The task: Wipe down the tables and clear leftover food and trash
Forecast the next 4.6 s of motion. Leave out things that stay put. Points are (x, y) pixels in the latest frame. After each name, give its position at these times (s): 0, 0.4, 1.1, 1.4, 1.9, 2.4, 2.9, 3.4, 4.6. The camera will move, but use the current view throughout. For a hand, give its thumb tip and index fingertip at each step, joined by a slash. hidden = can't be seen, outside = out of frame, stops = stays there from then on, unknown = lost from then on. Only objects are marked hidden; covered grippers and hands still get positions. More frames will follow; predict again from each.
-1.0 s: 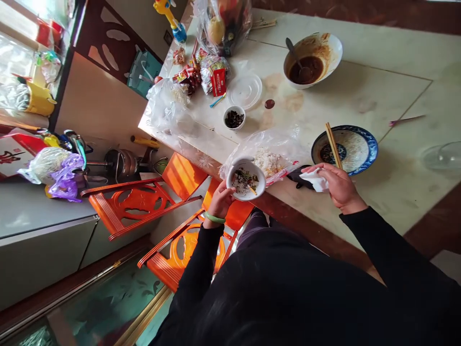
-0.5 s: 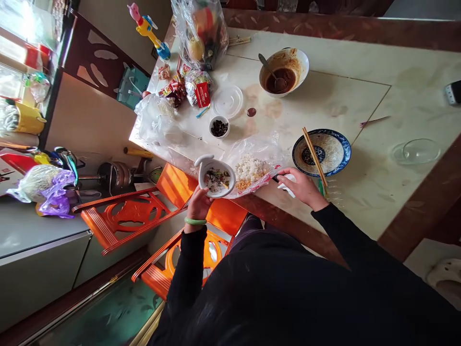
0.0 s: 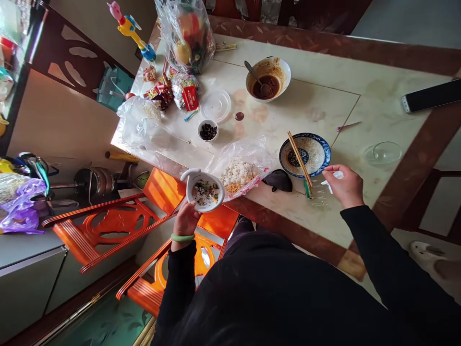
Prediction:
white ladle-shaped ceramic dish: (205, 190) (182, 173) (237, 197) (267, 210) (268, 212) (276, 210) (276, 208) (272, 209) (276, 206)
crumpled white tissue: (332, 179) (294, 198) (334, 203) (320, 217) (310, 220) hidden hidden hidden hidden
clump of food scraps and litter: (205, 192) (185, 175) (237, 198) (265, 211) (267, 213) hidden hidden hidden hidden
left hand: (196, 199)/(194, 188) (179, 181)/(176, 174) (225, 204)/(227, 193) (258, 215)/(260, 200) (264, 220)/(260, 207) (279, 221)/(270, 206) (277, 220)/(269, 205) (273, 220)/(265, 205) (279, 218)/(270, 202)
right hand: (323, 171)/(325, 172) (284, 186)/(284, 187) (323, 198)/(329, 204) (313, 214)/(313, 217) (311, 215)/(307, 211) (277, 209)/(270, 210) (277, 213)/(271, 218) (276, 208)/(270, 215) (277, 216)/(276, 223)

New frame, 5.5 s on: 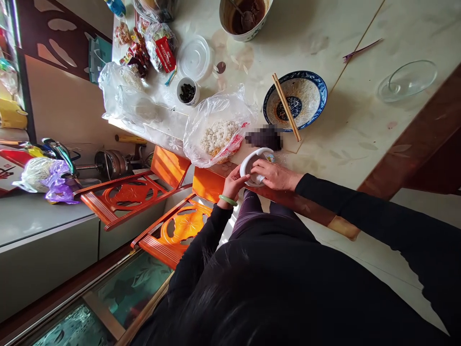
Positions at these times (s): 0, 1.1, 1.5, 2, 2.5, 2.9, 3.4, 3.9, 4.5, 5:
white ladle-shaped ceramic dish: (254, 165) (253, 164) (254, 158) (261, 160) (259, 157) (258, 155) (262, 150) (269, 148) stops
left hand: (253, 176)/(250, 164) (254, 174)/(249, 163) (258, 170)/(250, 157) (265, 173)/(254, 159) (261, 171)/(253, 162) (261, 168)/(252, 159) (262, 159)/(252, 150) (267, 159)/(258, 148) (266, 161)/(258, 152) (265, 157)/(258, 149)
right hand: (263, 176)/(252, 177) (259, 165)/(255, 168) (261, 168)/(252, 169) (263, 175)/(257, 170) (254, 176)/(254, 177) (267, 161)/(259, 160) (266, 159)/(262, 155) (275, 157)/(269, 155) (272, 163)/(266, 163) (273, 160)/(267, 162)

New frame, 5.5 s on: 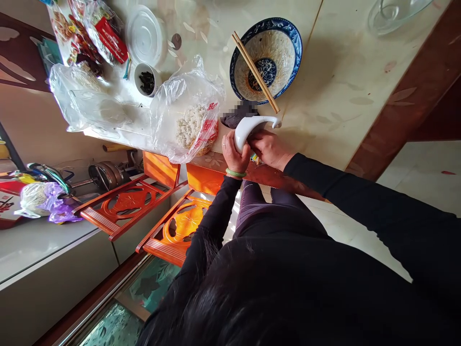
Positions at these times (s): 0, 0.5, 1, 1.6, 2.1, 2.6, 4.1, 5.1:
crumpled white tissue: hidden hidden hidden hidden hidden (268, 144) (250, 130) hidden
left hand: (246, 139)/(237, 129) (245, 139)/(236, 129) (246, 138)/(238, 128) (250, 139)/(241, 129) (242, 137)/(233, 128) (240, 134)/(231, 127) (234, 134)/(231, 133) (240, 133)/(231, 130)
right hand: (250, 145)/(243, 146) (256, 140)/(249, 140) (257, 140)/(251, 142) (253, 145)/(244, 144) (264, 149)/(257, 152) (263, 137)/(267, 138) (250, 134)/(247, 128) (250, 138)/(245, 129)

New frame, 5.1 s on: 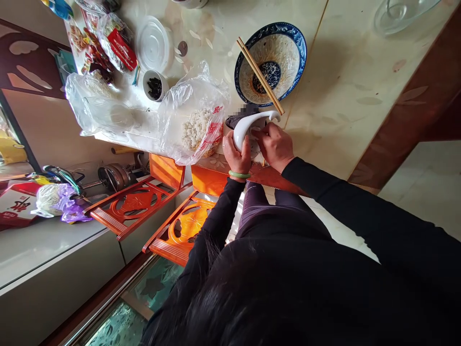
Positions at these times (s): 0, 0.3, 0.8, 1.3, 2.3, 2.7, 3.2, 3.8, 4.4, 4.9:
crumpled white tissue: hidden hidden hidden hidden (264, 145) (265, 146) (266, 146) (266, 147) (269, 142) (255, 147)
left hand: (245, 134)/(236, 132) (247, 135)/(238, 132) (247, 137)/(237, 133) (252, 136)/(240, 130) (247, 134)/(237, 129) (251, 136)/(239, 130) (251, 136)/(240, 130) (248, 135)/(238, 130) (229, 137)/(231, 140) (239, 135)/(236, 134)
right hand: (255, 139)/(250, 131) (256, 138)/(251, 133) (256, 148)/(250, 147) (258, 149)/(252, 148) (265, 156)/(257, 150) (261, 150)/(254, 148) (260, 153)/(253, 151) (265, 153)/(258, 151) (270, 143)/(264, 138) (263, 151)/(254, 150)

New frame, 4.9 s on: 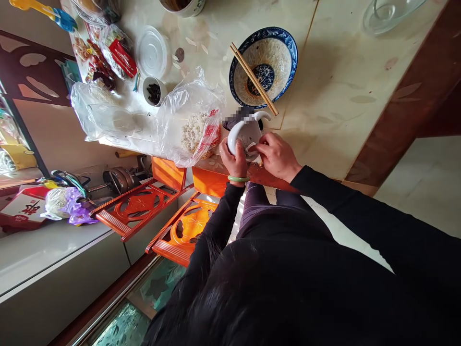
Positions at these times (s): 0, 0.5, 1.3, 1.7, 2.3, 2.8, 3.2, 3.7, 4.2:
white ladle-shaped ceramic dish: (243, 134) (243, 132) (225, 156) (227, 153) (230, 148) (230, 148) (230, 148) (233, 147) (235, 156)
crumpled white tissue: (251, 148) (253, 152) (285, 149) (283, 150) (283, 151) (281, 150) (276, 149) (269, 146) (291, 139)
green and yellow wrapper: (243, 164) (243, 164) (243, 164) (243, 164) (245, 163) (256, 153) (253, 155) stops
left hand: (236, 137)/(232, 136) (238, 137)/(230, 134) (214, 161)/(218, 158) unknown
right hand: (259, 152)/(251, 151) (260, 153)/(251, 149) (286, 153)/(285, 149) (283, 154)/(284, 150) (285, 155)/(285, 150) (280, 154)/(281, 149) (279, 151)/(275, 147) (272, 150)/(266, 146) (293, 145)/(294, 141)

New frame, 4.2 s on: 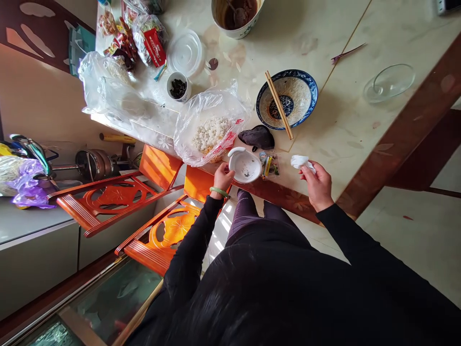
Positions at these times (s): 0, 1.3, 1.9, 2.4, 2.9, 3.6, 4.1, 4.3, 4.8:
white ladle-shaped ceramic dish: (245, 165) (338, 158) stops
crumpled white tissue: (300, 161) hidden (267, 163) (272, 163) (269, 172) (276, 148) (250, 173) (246, 188) (257, 178)
green and yellow wrapper: (267, 165) (267, 165) (267, 165) (263, 167) (259, 180) (237, 208) (240, 201) stops
clump of food scraps and litter: (270, 164) (270, 164) (270, 164) (267, 161) (265, 180) (243, 203) (246, 195) stops
left hand: (233, 172)/(234, 168) (246, 141)/(254, 131) (256, 163)/(260, 164) (262, 163)/(260, 166) (258, 176)/(254, 172) (240, 205)/(234, 206) (244, 197)/(239, 197) stops

